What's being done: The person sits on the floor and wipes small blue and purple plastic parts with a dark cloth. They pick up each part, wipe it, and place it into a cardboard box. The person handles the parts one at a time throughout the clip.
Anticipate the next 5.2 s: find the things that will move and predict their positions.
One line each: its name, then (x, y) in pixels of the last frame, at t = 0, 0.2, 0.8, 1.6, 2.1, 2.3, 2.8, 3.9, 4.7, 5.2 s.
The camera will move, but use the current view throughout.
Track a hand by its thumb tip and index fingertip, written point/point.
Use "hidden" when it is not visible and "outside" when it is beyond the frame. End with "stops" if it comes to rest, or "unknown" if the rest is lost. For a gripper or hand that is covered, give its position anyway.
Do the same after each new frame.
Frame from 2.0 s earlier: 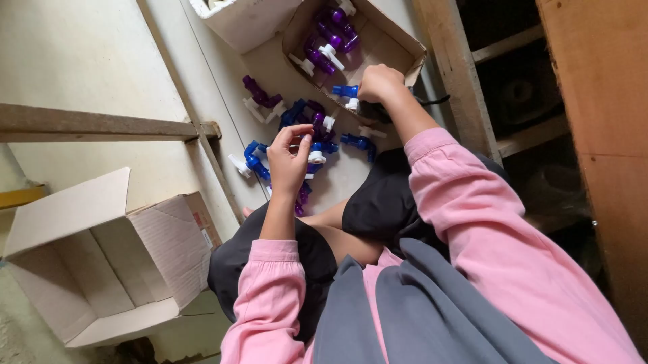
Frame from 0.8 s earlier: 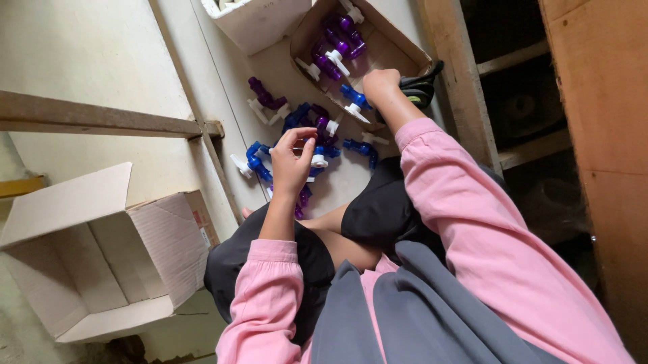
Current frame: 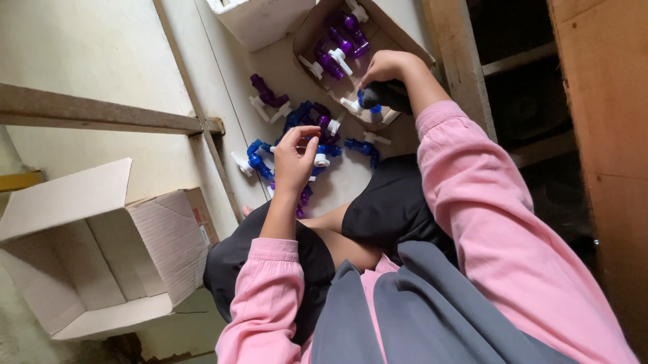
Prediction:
dark grey cloth: (389, 97) (387, 97) (388, 99) (388, 99) (383, 105) (383, 104) (406, 95) (328, 161) (327, 145) (340, 150)
blue plastic tap with white handle: (361, 101) (359, 93) (355, 93) (354, 95) (351, 90) (351, 90) (352, 97) stops
blue plastic tap with white handle: (324, 155) (324, 155) (324, 155) (324, 155) (324, 155) (324, 155) (323, 154) (298, 160) (298, 166) (302, 160)
left hand: (315, 137)/(321, 131) (316, 138)/(321, 132) (318, 138)/(322, 132) (321, 142)/(327, 135) (324, 143)/(330, 135) (325, 144)/(331, 136) (320, 171)/(324, 151) (306, 154)/(272, 131) (281, 136)/(294, 147) (282, 135)/(289, 151)
right hand: (358, 87)/(370, 89) (353, 80)/(360, 70) (360, 91)/(360, 72) (356, 82)/(365, 63) (359, 97)/(355, 86) (359, 98)/(354, 86) (380, 96)/(383, 68) (319, 160)/(321, 133) (327, 145)/(313, 143) (336, 138)/(322, 131)

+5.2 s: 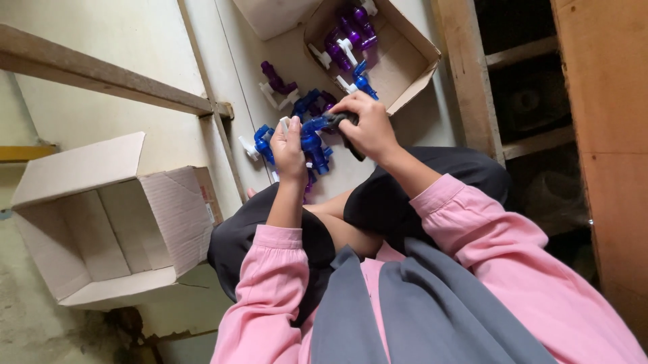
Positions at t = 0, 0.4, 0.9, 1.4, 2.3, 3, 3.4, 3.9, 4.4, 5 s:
dark grey cloth: (348, 131) (316, 132) (361, 151) (324, 164) (326, 137) (327, 132) (320, 129) (333, 149) (333, 117) (338, 119)
blue plastic tap with white handle: (311, 139) (312, 158) (326, 148) (287, 148) (286, 120) (296, 118) (296, 117) (304, 131) (314, 141) (314, 143)
left hand: (292, 118)/(298, 134) (294, 125)/(296, 132) (303, 124)/(316, 129) (263, 122)/(286, 136) (267, 117)/(284, 120) (291, 126)/(292, 102) (299, 120)/(306, 107) (281, 113)/(305, 133) (298, 115)/(315, 146) (303, 117)/(317, 147)
right hand: (344, 120)/(331, 112) (307, 135)/(299, 117) (337, 116)/(333, 123) (309, 163)/(307, 151) (311, 140)/(314, 125) (316, 142)/(318, 119) (312, 132)/(306, 115) (317, 121)/(312, 112) (321, 118)/(314, 106) (327, 108)/(328, 92)

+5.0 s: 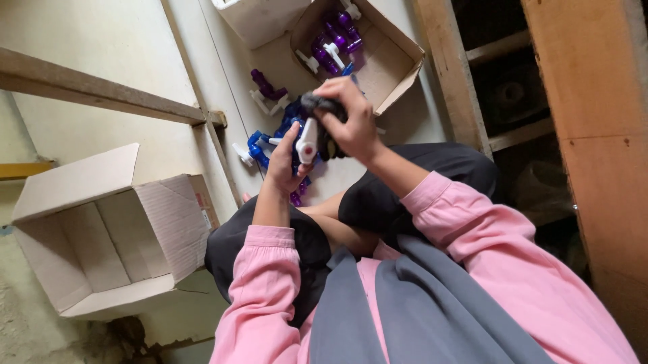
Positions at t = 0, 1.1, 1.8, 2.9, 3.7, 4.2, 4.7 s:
dark grey cloth: (326, 119) (324, 166) (409, 101) (392, 81) (363, 87) (380, 88) (362, 177)
blue plastic tap with white handle: (306, 145) (285, 140) (350, 86) (333, 53) (320, 51) (311, 58) (311, 58)
left hand: (293, 119)/(309, 148) (270, 116)/(303, 118) (286, 120)/(295, 118) (299, 123)/(303, 118) (302, 119)/(305, 115) (309, 132)/(302, 126) (309, 149)/(293, 140)
right hand: (315, 109)/(315, 94) (302, 160)/(297, 143) (360, 102)/(367, 96) (344, 74)/(348, 61) (329, 69)/(332, 56) (344, 62)/(360, 62) (349, 188)/(340, 159)

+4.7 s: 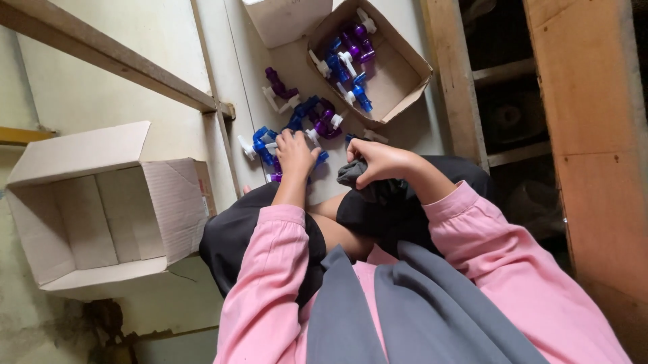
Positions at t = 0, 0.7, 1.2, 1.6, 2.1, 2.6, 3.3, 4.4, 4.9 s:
dark grey cloth: (370, 180) (368, 174) (345, 128) (328, 129) (335, 117) (350, 141) (352, 137) (343, 125) (338, 131)
purple plastic tap with white handle: (276, 161) (295, 156) (314, 127) (308, 136) (312, 129) (310, 128) (324, 141) (321, 134) (319, 136)
left hand: (317, 151)/(302, 140) (290, 148)/(284, 140) (307, 134)/(296, 106) (288, 128)/(296, 112) (289, 127)/(295, 110) (278, 129)/(284, 113) (307, 127)/(325, 127) (332, 130)/(320, 114) (329, 131)/(318, 115)
right hand: (356, 189)/(350, 161) (346, 171)/(345, 154) (353, 108)/(348, 95) (325, 134)/(314, 124) (335, 122)/(326, 106) (345, 115)/(340, 104) (339, 134)/(333, 120) (337, 126)/(327, 111) (331, 134)/(322, 120)

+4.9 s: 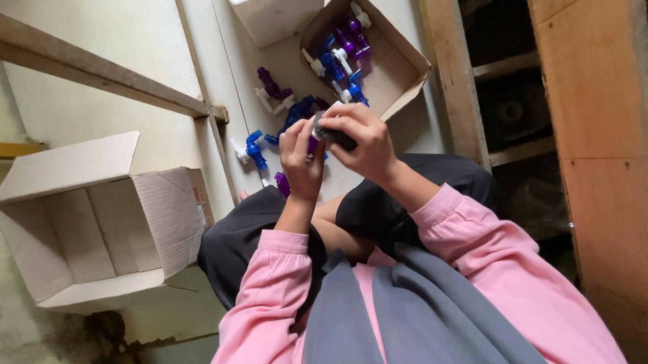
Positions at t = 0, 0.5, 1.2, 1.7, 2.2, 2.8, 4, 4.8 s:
dark grey cloth: (334, 134) (362, 148) (341, 138) (350, 130) (352, 120) (362, 141) (372, 147) (345, 134)
purple plastic tap with white handle: (314, 140) (306, 133) (316, 140) (323, 140) (317, 145) (334, 167) (315, 157) (306, 150)
left hand: (324, 134)/(312, 117) (306, 134)/(279, 105) (290, 128)/(317, 106) (312, 147)/(315, 107) (302, 137)/(293, 100) (332, 149)/(329, 130) (298, 136)/(326, 116) (289, 131)/(308, 118)
right hand: (327, 137)/(316, 124) (346, 125)/(342, 112) (331, 143)/(326, 129) (340, 114)/(342, 94) (347, 127)/(343, 114) (346, 126)/(336, 121) (359, 111)/(353, 117) (333, 135)/(330, 120)

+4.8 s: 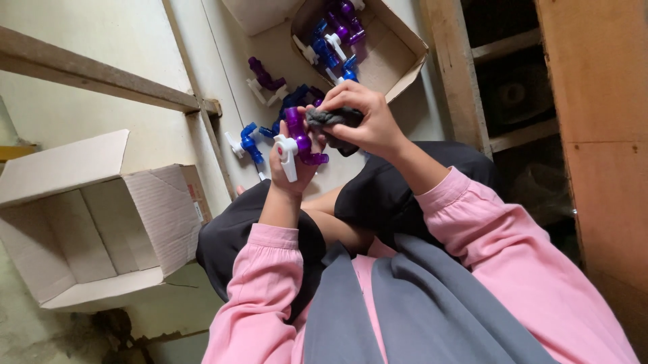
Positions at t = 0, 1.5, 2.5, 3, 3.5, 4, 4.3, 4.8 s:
dark grey cloth: (337, 125) (315, 124) (324, 172) (362, 130) (395, 52) (394, 49) (392, 55) (387, 64)
purple plastic tap with white handle: (300, 143) (283, 113) (287, 127) (321, 98) (358, 26) (354, 23) (351, 28) (350, 34)
left hand: (281, 123)/(300, 109) (276, 117)/(275, 117) (256, 119)/(257, 101) (300, 118)/(295, 101) (326, 103)/(319, 83) (345, 70)/(333, 33) (343, 72)/(334, 36) (340, 75)/(325, 38)
right hand: (325, 127)/(321, 110) (311, 128)/(302, 114) (300, 140)/(293, 130) (340, 101)/(339, 89) (370, 40)/(372, 30) (367, 41)/(364, 29) (361, 43)/(359, 28) (363, 47)/(376, 17)

